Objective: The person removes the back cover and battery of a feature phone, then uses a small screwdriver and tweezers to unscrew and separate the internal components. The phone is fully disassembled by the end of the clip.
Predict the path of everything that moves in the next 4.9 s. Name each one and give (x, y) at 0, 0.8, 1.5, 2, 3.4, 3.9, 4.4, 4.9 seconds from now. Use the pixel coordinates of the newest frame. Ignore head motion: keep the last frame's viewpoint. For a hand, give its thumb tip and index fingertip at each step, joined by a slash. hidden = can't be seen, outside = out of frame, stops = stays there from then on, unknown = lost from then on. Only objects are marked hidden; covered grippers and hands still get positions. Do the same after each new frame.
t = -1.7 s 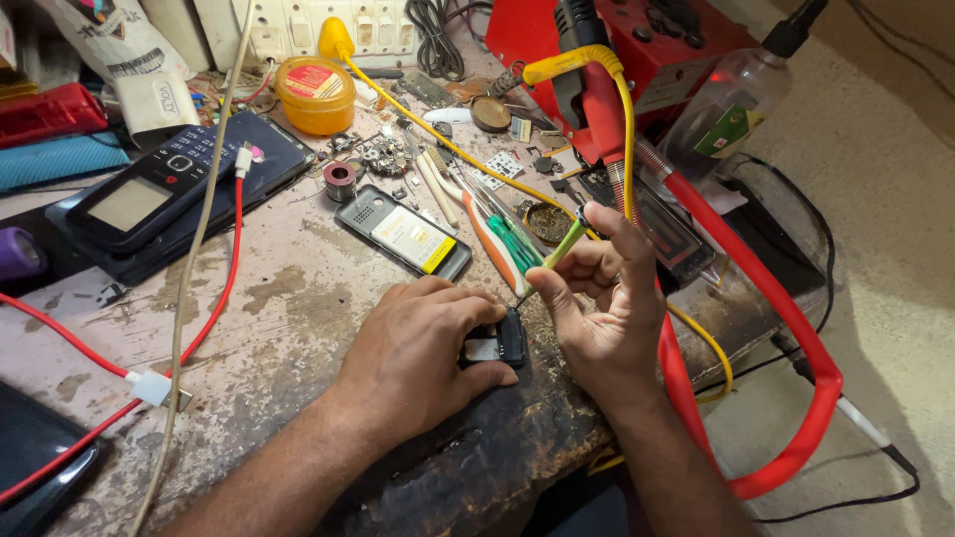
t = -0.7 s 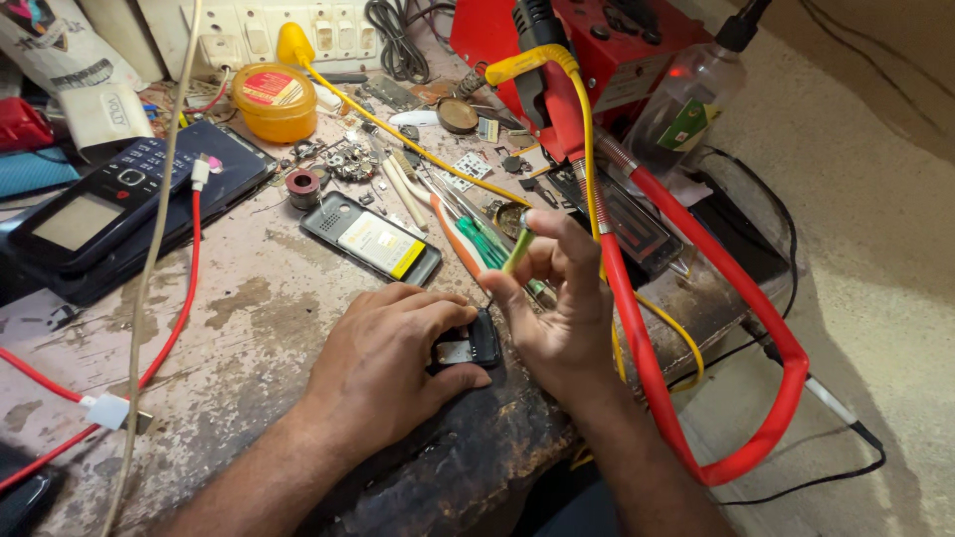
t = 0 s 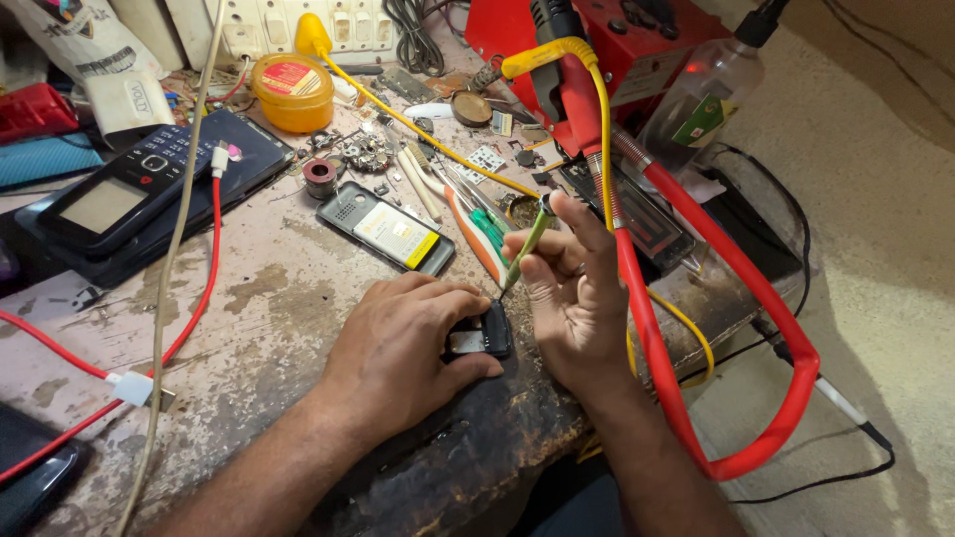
black feature phone body: (480, 336) (485, 328) (486, 324) (463, 325) (471, 355) (485, 332) (501, 320) (505, 323)
small light green screwdriver: (527, 246) (529, 239) (541, 241) (550, 243) (550, 259) (582, 275) (561, 293) (557, 290)
left hand: (496, 377)/(482, 311) (503, 364)/(486, 298) (499, 370)/(475, 283) (457, 395)/(441, 266) (470, 422)/(465, 328) (487, 380)/(468, 301) (501, 362)/(490, 297) (499, 362)/(492, 305)
right hand: (521, 262)/(561, 197) (513, 265)/(565, 191) (523, 265)/(584, 190) (524, 272)/(608, 195) (529, 278)/(593, 204) (573, 278)/(565, 226) (525, 308)/(530, 299) (522, 300)/(527, 291)

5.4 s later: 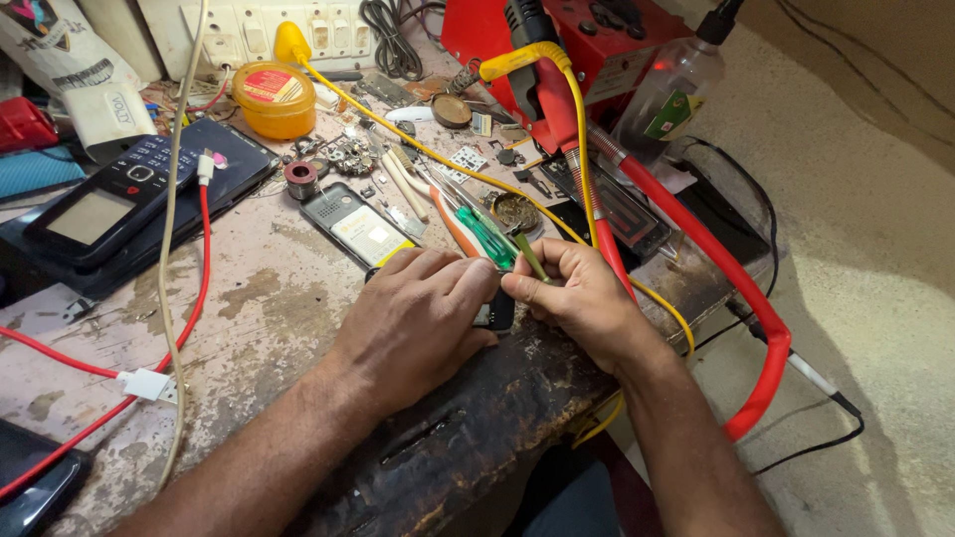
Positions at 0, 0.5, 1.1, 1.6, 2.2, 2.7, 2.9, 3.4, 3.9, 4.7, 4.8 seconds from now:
black feature phone body: (495, 312) (487, 310) (474, 317) (473, 319) (471, 316) (470, 316) (470, 316) (473, 313) stops
small light green screwdriver: (533, 263) (524, 259) (526, 268) (516, 280) (516, 279) (510, 346) (502, 357) (501, 374) (502, 360) (511, 334) (507, 336)
left hand: (496, 348)/(482, 291) (490, 348)/(471, 289) (483, 354)/(456, 286) (482, 358)/(459, 281) (481, 356)/(465, 285) (472, 357)/(462, 298) (476, 356)/(463, 298) (473, 355)/(464, 298) (475, 347)/(459, 305) (471, 346)/(464, 300) (464, 345)/(463, 300)
right hand: (504, 283)/(517, 284) (499, 275)/(505, 279) (506, 281)/(499, 277) (490, 292)/(495, 294) (499, 280)/(506, 273) (515, 346)/(496, 320) (522, 345)/(497, 324) (527, 342)/(495, 317) (508, 324)/(498, 310) (514, 337)/(501, 323) (516, 339)/(504, 323)

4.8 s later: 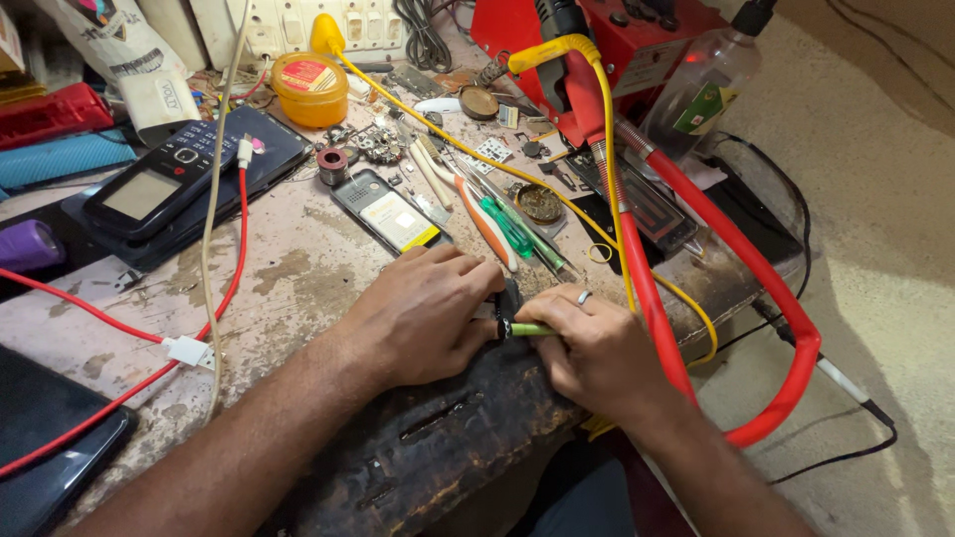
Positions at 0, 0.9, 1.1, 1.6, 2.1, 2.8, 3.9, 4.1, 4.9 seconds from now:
black feature phone body: (501, 303) (492, 341) (508, 309) (436, 320) (441, 350) (476, 335) stops
small light green screwdriver: (530, 328) (565, 295) (582, 296) (575, 305) (563, 290) (527, 295) (535, 292) (530, 299) (530, 286)
left hand: (487, 335)/(488, 291) (482, 384)/(497, 321) (515, 363)/(523, 253) (455, 283)/(466, 251) (460, 344)/(475, 304) (486, 382)/(475, 308) (483, 382)/(494, 325) (482, 381)/(494, 324) (481, 379)/(477, 301)
right hand: (539, 331)/(527, 315) (535, 295)/(527, 295) (545, 311)/(540, 280) (572, 303)/(551, 271) (553, 302)/(618, 239) (511, 336)/(541, 270) (521, 333)/(563, 246) (524, 332)/(557, 254) (512, 337)/(559, 246)

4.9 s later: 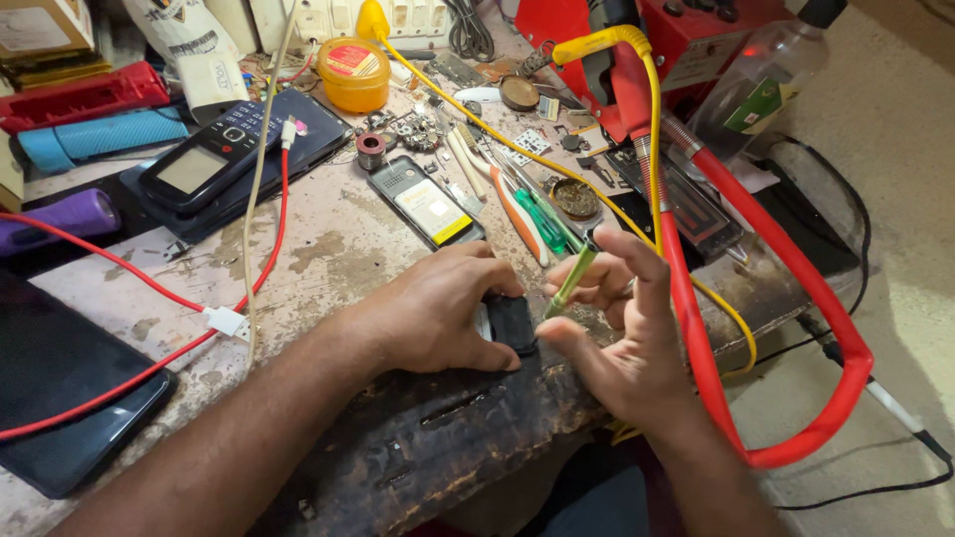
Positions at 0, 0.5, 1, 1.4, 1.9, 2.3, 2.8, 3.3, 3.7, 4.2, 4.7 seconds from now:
small light green screwdriver: (570, 282) (590, 257) (566, 244) (562, 239) (588, 255) (567, 251) (566, 266) (564, 269) (576, 264) (579, 270) (580, 246)
right hand: (547, 332)/(604, 242) (574, 280)/(643, 201) (549, 270)/(610, 195) (534, 274)/(599, 198) (557, 284)/(640, 230) (539, 280)/(602, 223) (542, 294)/(597, 253) (537, 301)/(606, 253) (547, 280)/(614, 240) (547, 296)/(622, 259) (550, 283)/(625, 218)

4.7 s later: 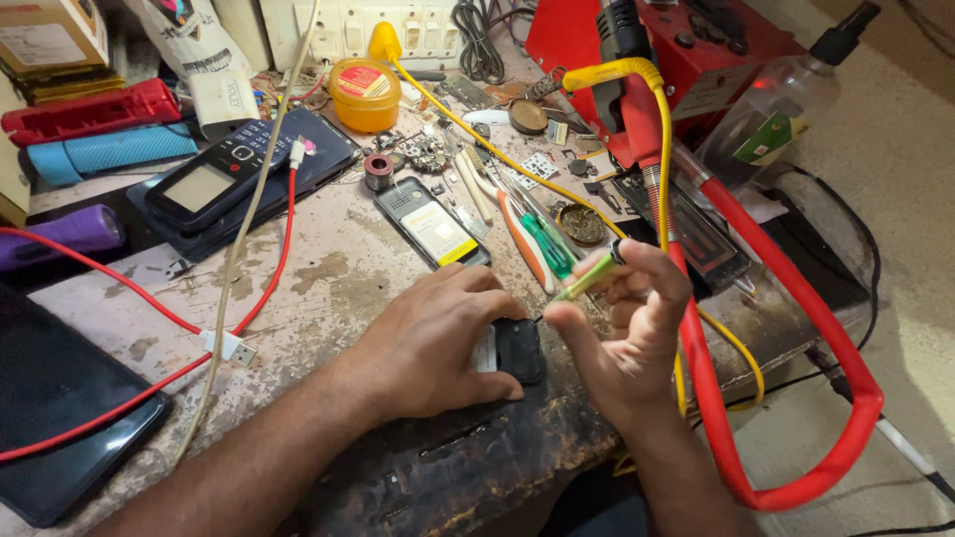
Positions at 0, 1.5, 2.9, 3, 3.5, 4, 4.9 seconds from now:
small light green screwdriver: (585, 279) (683, 298) (598, 362) stops
black metal tweezers: hidden hidden (579, 251) (579, 251) (579, 249) (556, 253) (661, 301)
left hand: (509, 400)/(515, 320) (517, 405)/(533, 323) (535, 405)/(524, 315) (530, 404)/(522, 318) (533, 404)/(521, 319) (528, 406)/(519, 322) (532, 394)/(525, 310)
right hand: (555, 313)/(631, 253) (626, 279)/(711, 240) (627, 277)/(617, 251) (633, 270)/(621, 249) (603, 281)/(607, 260) (565, 231)/(563, 208) (630, 303)/(657, 278)

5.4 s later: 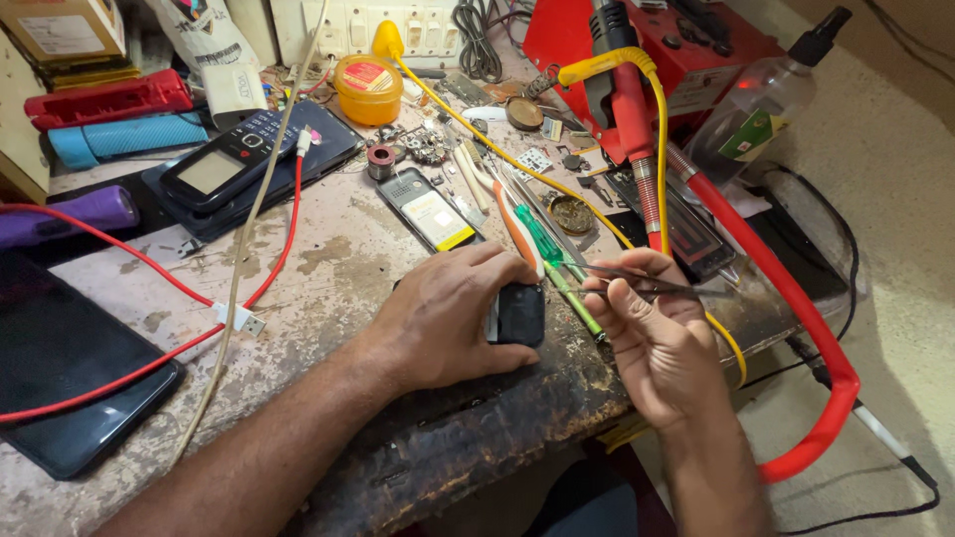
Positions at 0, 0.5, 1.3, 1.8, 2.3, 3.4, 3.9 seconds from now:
black feature phone body: (515, 315) (518, 319) (518, 324) (522, 330) (523, 323) (498, 296) (500, 296)
black metal tweezers: (651, 282) (655, 286) (650, 278) (655, 278) (637, 277) (645, 320) (635, 303)
left hand: (526, 362)/(523, 279) (529, 368)/(533, 284) (530, 373)/(539, 288) (537, 385)/(549, 296) (539, 375)/(550, 285) (520, 341)/(515, 240) (522, 337)/(495, 245)
right hand: (623, 286)/(626, 265) (619, 289)/(617, 282) (615, 285)/(613, 276) (628, 284)/(621, 276) (629, 274)/(613, 269) (595, 317)/(603, 307) (574, 311)/(579, 299)

